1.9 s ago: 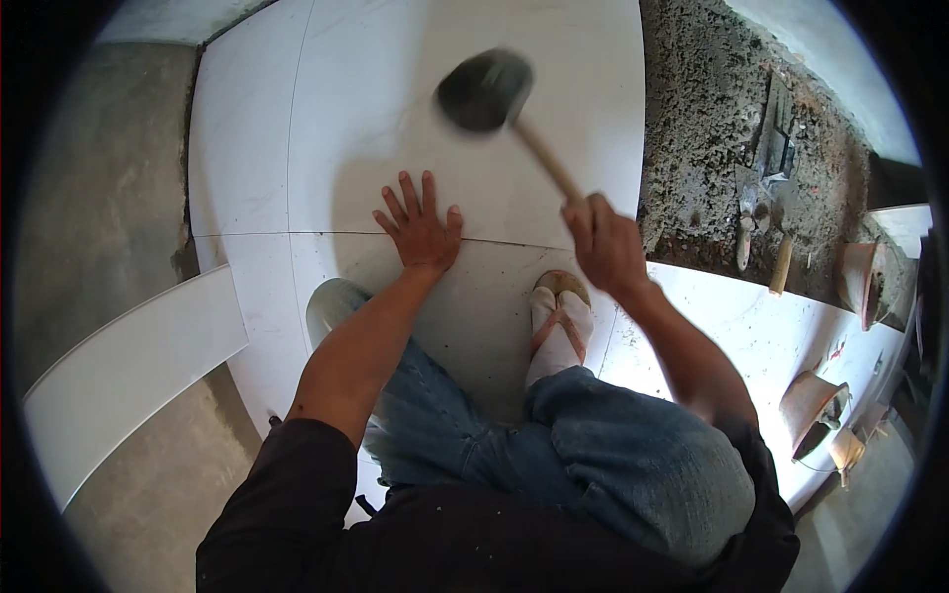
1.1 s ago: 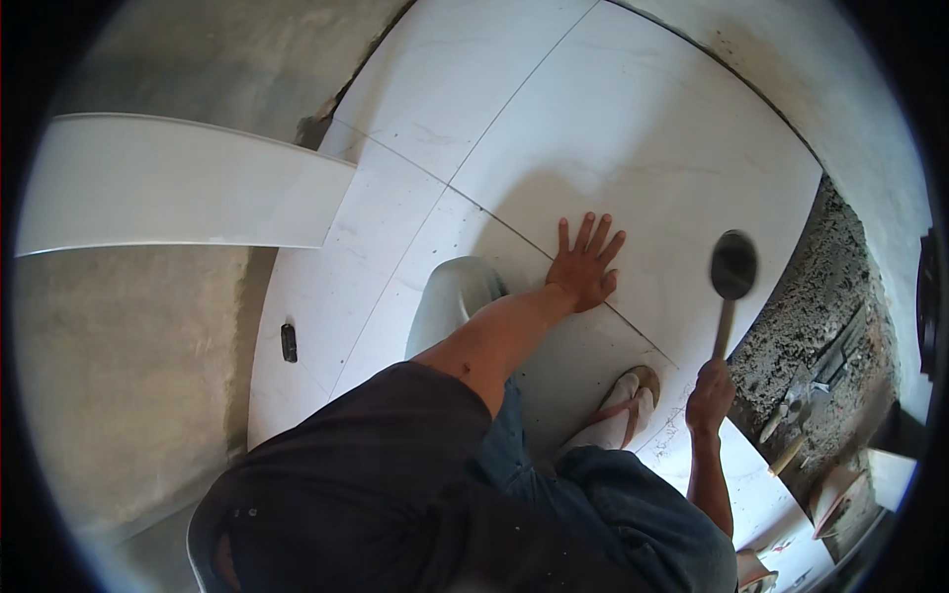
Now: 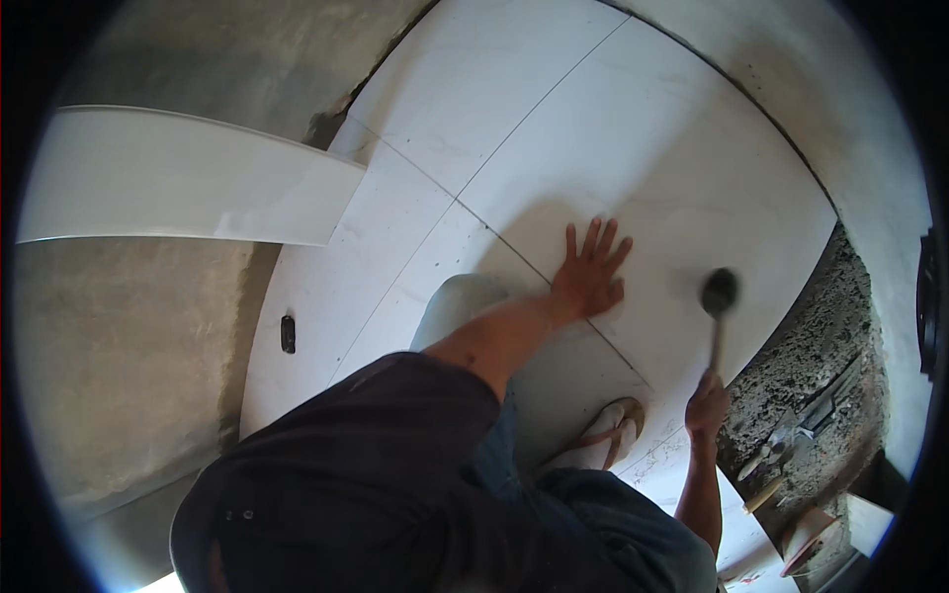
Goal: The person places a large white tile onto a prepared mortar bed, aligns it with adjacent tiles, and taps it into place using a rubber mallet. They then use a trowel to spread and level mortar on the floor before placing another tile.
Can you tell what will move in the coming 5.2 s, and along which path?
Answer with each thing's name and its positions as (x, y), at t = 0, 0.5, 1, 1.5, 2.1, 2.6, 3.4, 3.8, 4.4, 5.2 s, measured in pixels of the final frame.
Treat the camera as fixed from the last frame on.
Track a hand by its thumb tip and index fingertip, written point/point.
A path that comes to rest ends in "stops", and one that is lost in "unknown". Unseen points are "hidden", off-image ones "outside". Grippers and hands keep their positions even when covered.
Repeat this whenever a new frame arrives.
rubber mallet with wooden handle: (719, 311) (720, 302) (728, 281) (752, 280) (775, 236) (776, 262) (707, 323) (713, 313) (739, 282) (752, 294)
left hand: (627, 291)/(631, 244) (641, 329)/(650, 288) (629, 334)/(649, 291) (623, 323)/(646, 282) (646, 299)/(667, 255) unknown
right hand: (717, 366)/(709, 376) (715, 362)/(711, 374) (715, 334)/(711, 350) (733, 323)/(721, 342) (748, 330)/(735, 347) (743, 347)/(723, 363) (709, 377)/(697, 399) (710, 378)/(701, 394) (722, 361)/(710, 382) (724, 367)/(709, 385)

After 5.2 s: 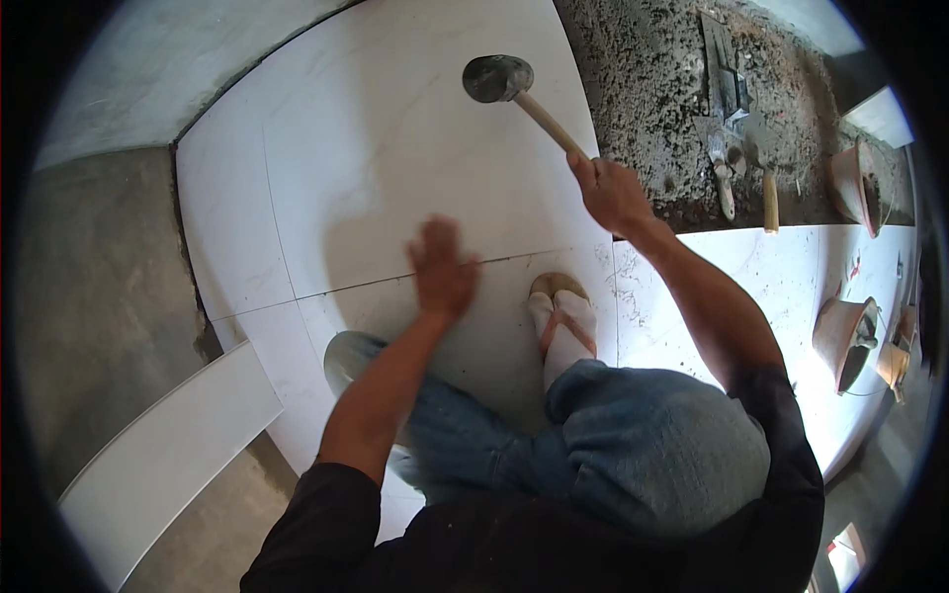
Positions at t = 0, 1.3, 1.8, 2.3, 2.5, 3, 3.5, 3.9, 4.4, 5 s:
rubber mallet with wooden handle: (517, 96) (582, 155) (592, 155) (547, 121) (527, 120) (502, 187) (515, 213) (490, 135) (512, 185) (408, 124)
left hand: (474, 261)/(452, 225) (497, 214)/(462, 192) (491, 217)/(457, 195) (487, 219)/(454, 192) (479, 215)/(447, 184) (441, 216)/(408, 197) (430, 217)/(400, 197) (434, 215)/(404, 196) unknown
right hand: (568, 168)/(590, 191) (607, 200)/(623, 208) (610, 202)/(620, 210) (591, 198)/(606, 207) (579, 186)/(604, 203) (554, 212)/(581, 220) (556, 232)/(585, 235) (548, 205)/(577, 220) (553, 207)/(579, 217) (489, 176)/(510, 177)

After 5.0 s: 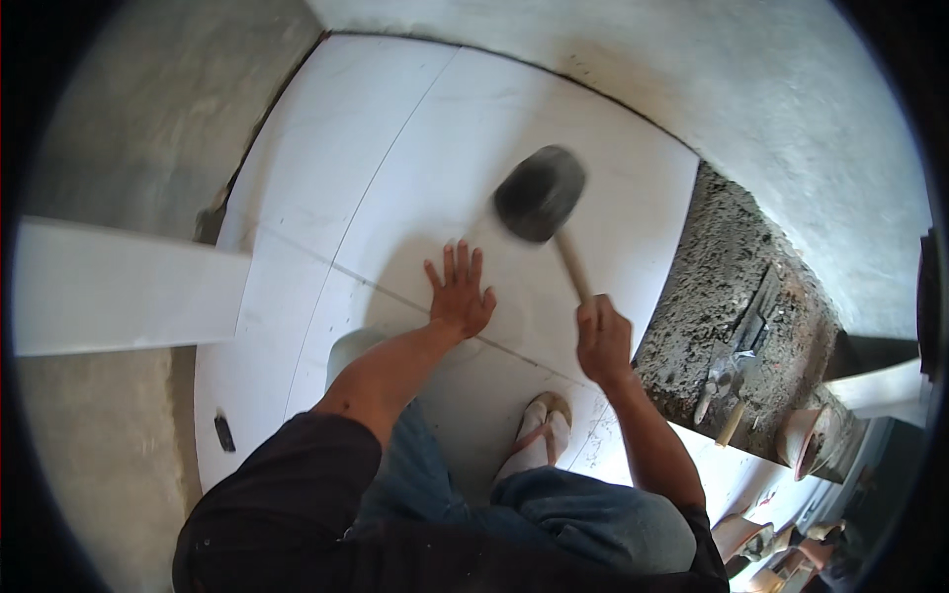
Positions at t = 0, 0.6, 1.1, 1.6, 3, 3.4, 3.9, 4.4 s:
rubber mallet with wooden handle: (552, 219) (570, 202) (604, 177) (607, 186) (555, 203) (593, 195) (597, 202) (695, 435)
left hand: (491, 288)/(476, 251) (494, 277)/(474, 236) (457, 178)/(433, 150) (477, 81)/(452, 59) (482, 271)/(472, 231) (484, 275)/(474, 233) (481, 271)/(472, 229) (471, 272)/(467, 227)
right hand: (581, 304)/(588, 312) (581, 263)/(583, 282) (614, 224)/(612, 254) (589, 245)/(585, 266) (554, 238)/(557, 260) (578, 247)/(575, 269) (607, 252)/(616, 275) (672, 463)/(663, 480)

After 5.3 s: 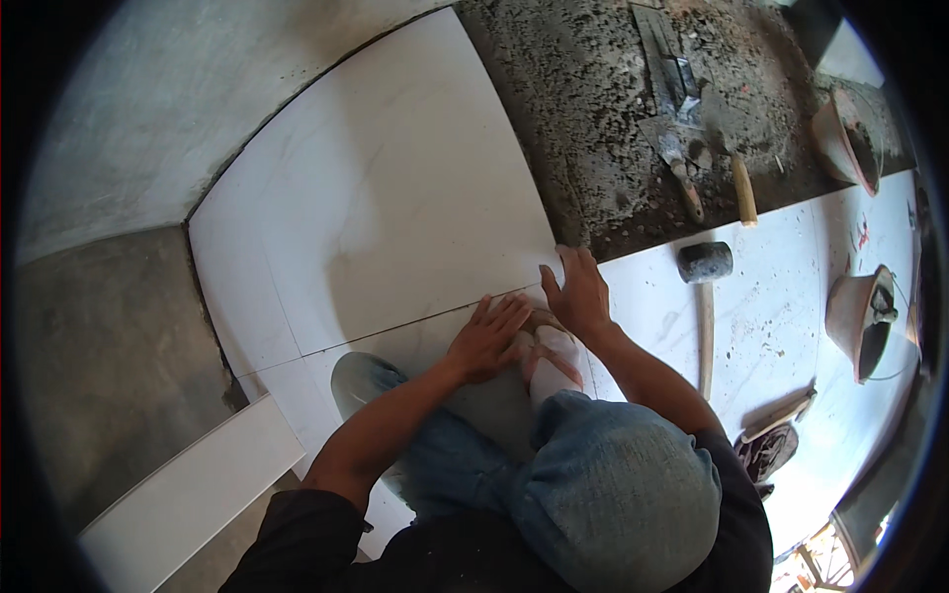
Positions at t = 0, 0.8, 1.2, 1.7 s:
large white floor tile: (393, 193) (387, 183) (357, 180) (248, 60)
left hand: (519, 349)/(524, 308) (436, 319)/(408, 284) (303, 316)/(309, 274) (114, 149)/(105, 138)
right hand: (550, 274)/(562, 257) (540, 227)/(557, 255) (517, 169)/(524, 215) (703, 73)/(730, 77)

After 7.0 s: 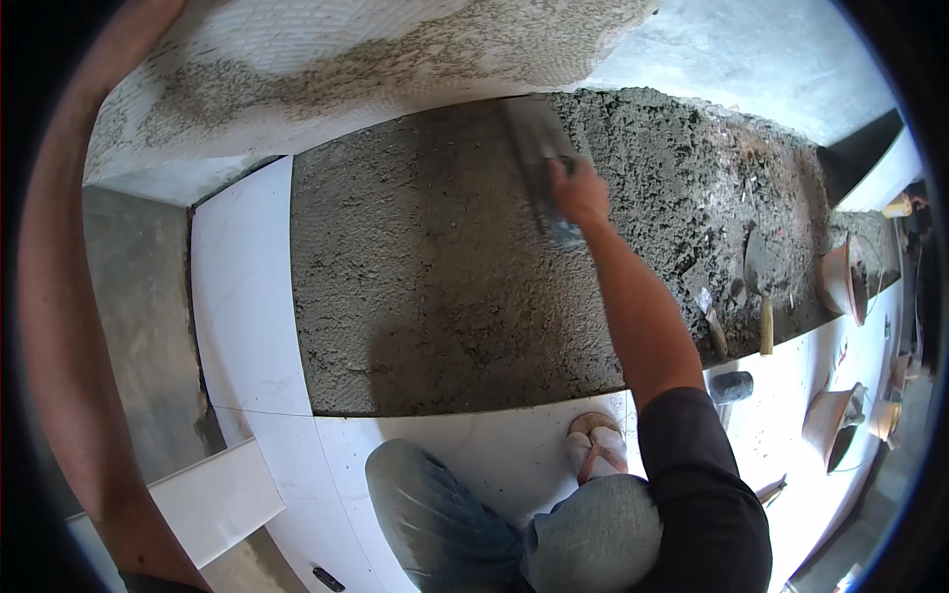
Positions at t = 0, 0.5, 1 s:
rectangular steel finishing trowel: (546, 170) (583, 167) (561, 167)
right hand: (552, 161)/(576, 170) (586, 155)/(607, 164) (564, 156)/(588, 160)

